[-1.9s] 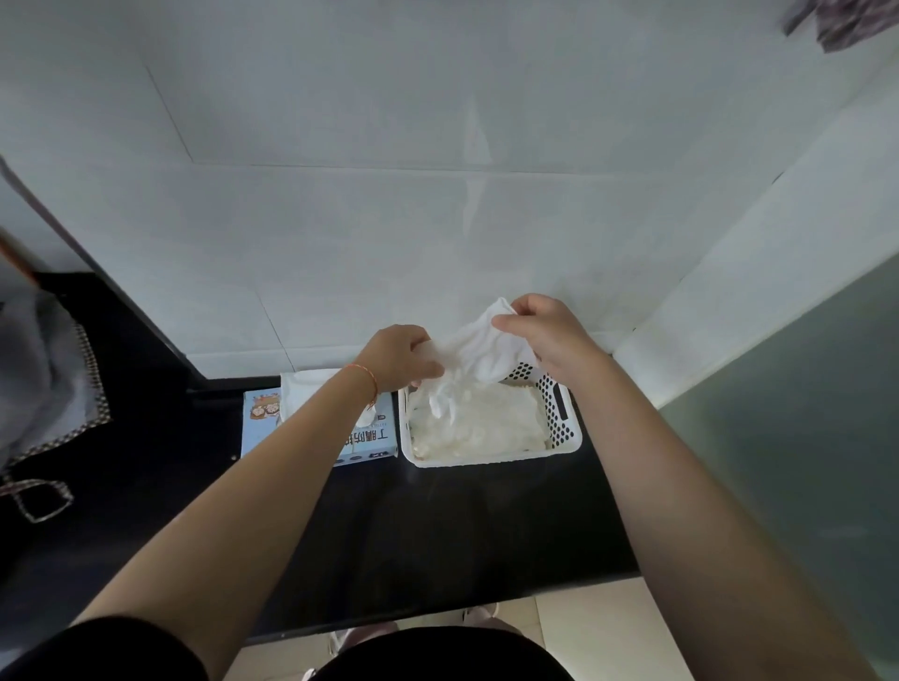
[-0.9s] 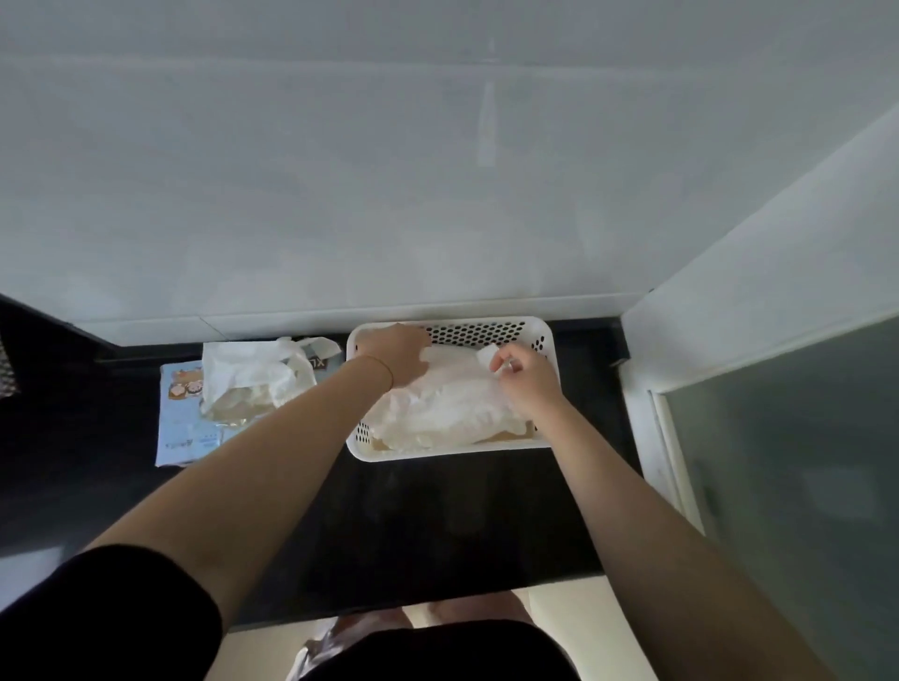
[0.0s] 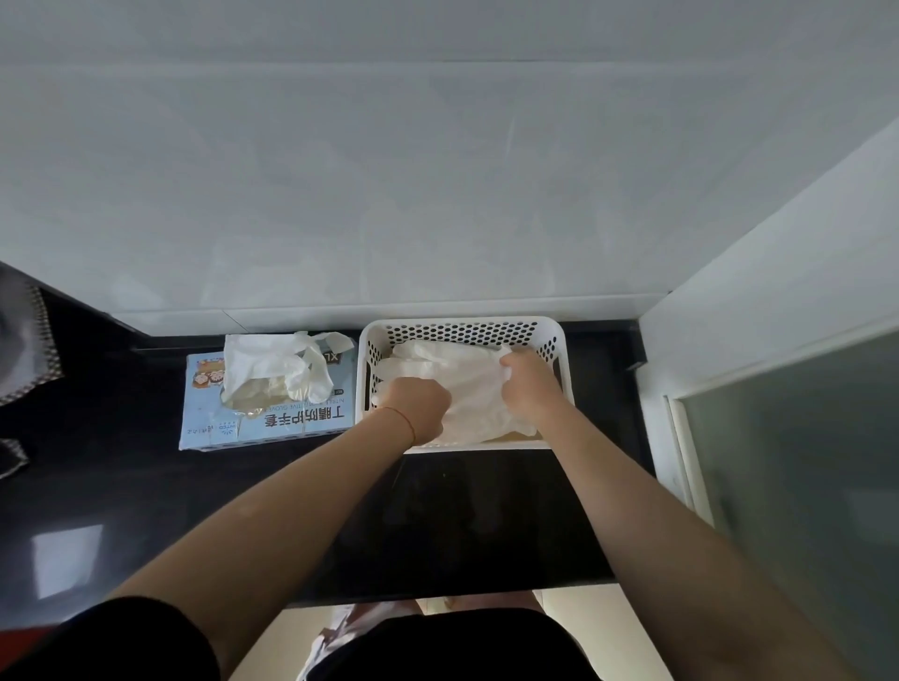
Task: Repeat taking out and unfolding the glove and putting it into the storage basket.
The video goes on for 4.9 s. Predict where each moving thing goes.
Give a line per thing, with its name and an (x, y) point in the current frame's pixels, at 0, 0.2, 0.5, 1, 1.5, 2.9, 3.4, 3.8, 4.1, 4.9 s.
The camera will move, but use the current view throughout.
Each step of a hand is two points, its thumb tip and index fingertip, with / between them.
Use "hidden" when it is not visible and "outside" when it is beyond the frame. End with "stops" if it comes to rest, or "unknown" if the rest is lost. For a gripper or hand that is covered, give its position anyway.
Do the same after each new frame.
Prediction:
white disposable glove: (461, 389) (465, 390) (465, 390) (478, 389) (470, 392) (52, 560) stops
white disposable glove: (277, 362) (277, 362) (277, 362) (277, 362) (277, 362) (228, 366) (226, 349) (206, 354) (214, 375) (341, 383)
left hand: (430, 405)/(426, 404) (448, 411)/(438, 404) (446, 412)/(443, 404) (469, 389)/(453, 382) (446, 428)/(442, 348) (231, 313)/(211, 344) (198, 308)/(227, 312) (220, 320)/(210, 325) (229, 337)/(213, 345) (313, 337)/(288, 360)
right hand: (518, 381)/(504, 361) (519, 381)/(505, 366) (520, 378)/(507, 361) (518, 385)/(508, 372) (516, 376)/(515, 356) (230, 336)/(258, 306) (215, 311)/(257, 329) (230, 300)/(238, 300) (197, 345)/(249, 325) (425, 334)/(425, 330)

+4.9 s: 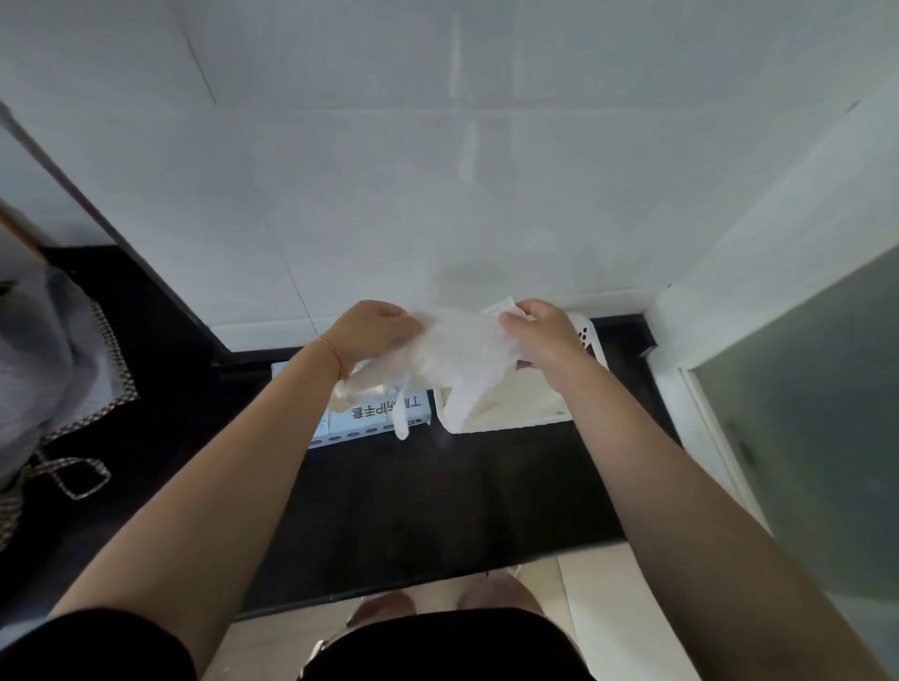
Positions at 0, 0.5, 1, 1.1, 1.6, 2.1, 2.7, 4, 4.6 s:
white disposable glove: (447, 357) (509, 377) (521, 375) (528, 375) (525, 373) (523, 372) (495, 377) stops
white disposable glove: hidden hidden hidden hidden hidden hidden hidden (386, 374) (349, 377)
left hand: (414, 325)/(400, 342) (476, 338)/(467, 344) (476, 340)/(478, 333) (510, 371)/(497, 347) (508, 414)/(487, 345) (505, 377)/(478, 350) (370, 429)/(347, 346) (362, 421)/(341, 338) (353, 421)/(325, 340)
right hand: (507, 315)/(503, 314) (550, 364)/(538, 362) (559, 372)/(541, 353) (559, 372)/(542, 351) (561, 375)/(557, 340) (547, 345)/(534, 326) (376, 373)/(391, 364) (408, 347)/(410, 355) (357, 377)/(360, 387)

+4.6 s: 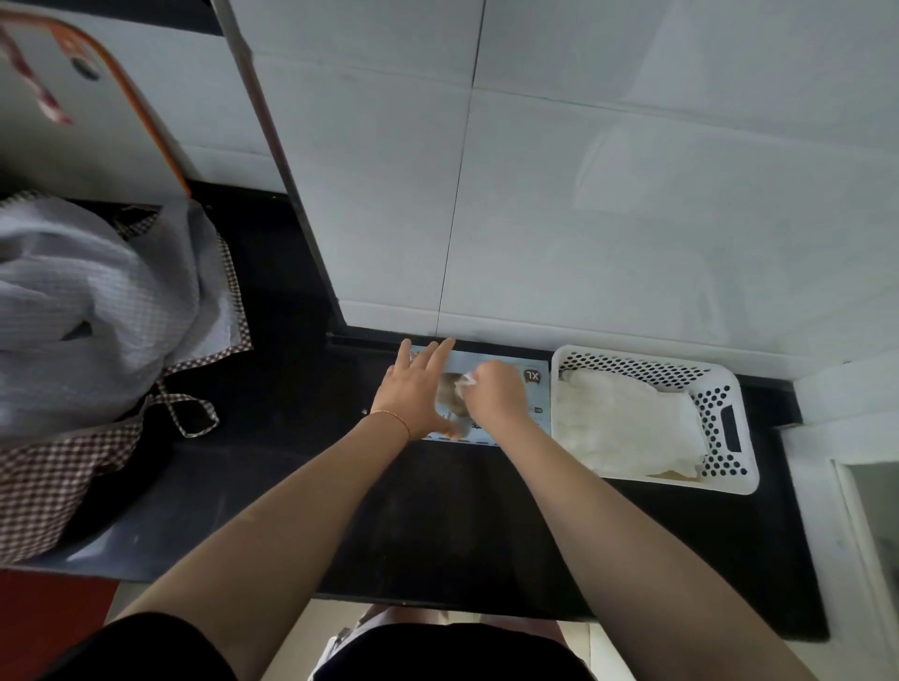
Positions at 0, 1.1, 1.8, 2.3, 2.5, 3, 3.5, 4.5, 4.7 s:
white disposable glove: (465, 383) (511, 355) (502, 392) (467, 408) (511, 378) (536, 384) (558, 360) (506, 332) (512, 355)
left hand: (460, 430)/(446, 337) (469, 430)/(463, 348) (471, 425)/(486, 375) (466, 432)/(458, 348) (470, 414)/(459, 349) (485, 409)/(482, 389) (556, 344)/(542, 324) (465, 341)/(471, 321) (469, 389)/(474, 380)
right hand: (472, 385)/(475, 397) (527, 329)/(540, 350) (512, 402)/(522, 387) (469, 385)/(469, 399) (536, 365)/(543, 376) (575, 360)/(562, 337) (611, 313)/(576, 278) (559, 280)/(548, 276) (543, 298)/(538, 301)

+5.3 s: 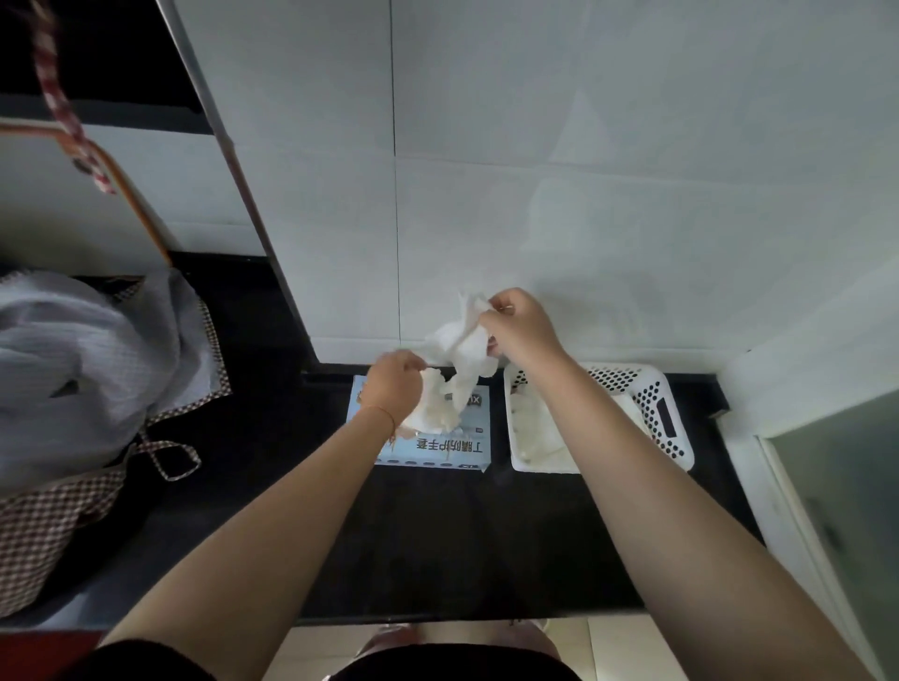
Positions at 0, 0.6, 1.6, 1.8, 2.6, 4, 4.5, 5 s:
white disposable glove: (466, 347) (448, 381) (549, 424) (567, 421) (595, 426) (587, 426) stops
left hand: (403, 373)/(427, 366) (465, 341)/(457, 345) (521, 391)/(513, 399) (547, 379)/(543, 383) (578, 447)/(578, 399) (433, 404)/(427, 404) (422, 444)/(409, 371) (422, 396)/(415, 392)
right hand: (486, 318)/(484, 313) (484, 335)/(490, 334) (602, 407)/(598, 406) (626, 415)/(626, 396) (644, 419)/(627, 406) (451, 403)/(451, 403) (459, 390)/(454, 397) (463, 391)/(455, 380)

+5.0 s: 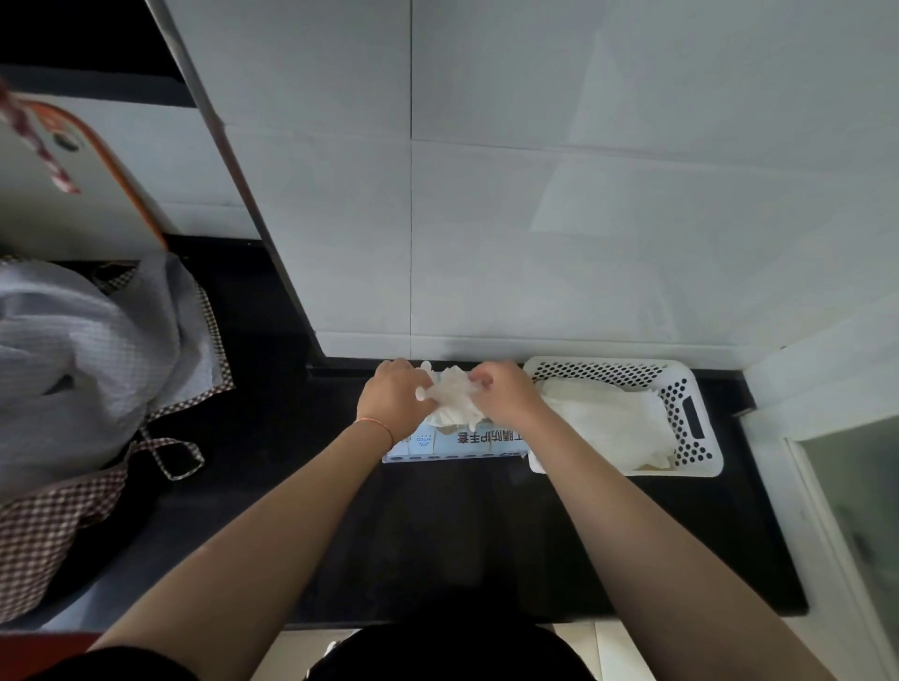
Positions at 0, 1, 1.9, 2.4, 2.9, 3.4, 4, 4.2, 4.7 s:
white disposable glove: (451, 393) (470, 385) (462, 383) (478, 379) (568, 395) (590, 402) (581, 435) (600, 434) (622, 426)
left hand: (434, 396)/(427, 391) (481, 353)/(473, 345) (421, 330)/(424, 295) (453, 353)/(451, 355) (548, 403)/(556, 400) (552, 381)/(550, 388) (566, 396)/(549, 405) (578, 387)/(568, 396) (623, 436)/(609, 405)
right hand: (478, 391)/(469, 379) (476, 317)/(470, 320) (456, 348)/(462, 340) (524, 363)/(543, 366) (558, 331)/(562, 337) (602, 338)/(603, 344) (635, 426)/(632, 404) (660, 418)/(653, 407) (652, 418)/(631, 403)

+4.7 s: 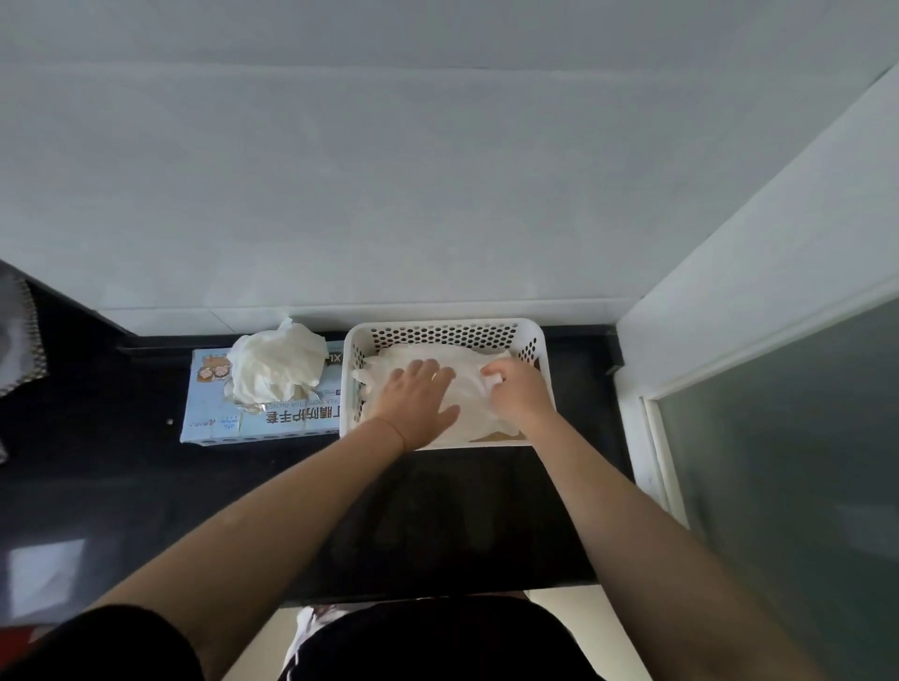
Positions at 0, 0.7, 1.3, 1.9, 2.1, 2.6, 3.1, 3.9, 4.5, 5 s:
white disposable glove: (461, 393) (456, 390) (414, 405) stops
white disposable glove: (277, 359) (277, 359) (302, 348) (287, 359) (290, 358) (277, 357) (261, 372) (222, 273) (252, 378) (337, 399)
left hand: (457, 404)/(451, 370) (444, 416)/(433, 354) (289, 345)/(274, 326) (233, 346)/(233, 344) (250, 353)/(246, 350) (242, 358)/(232, 353) (212, 337)/(215, 348) (148, 269)/(196, 266) (260, 346)/(243, 357) (297, 413)/(286, 416)
right hand: (499, 382)/(482, 366) (509, 386)/(500, 370) (353, 348)/(348, 346) (308, 351)/(303, 343) (303, 341)/(298, 336) (282, 336)/(277, 332) (253, 355)/(259, 341) (187, 212)/(233, 253) (244, 350)/(273, 334) (356, 360)/(354, 371)

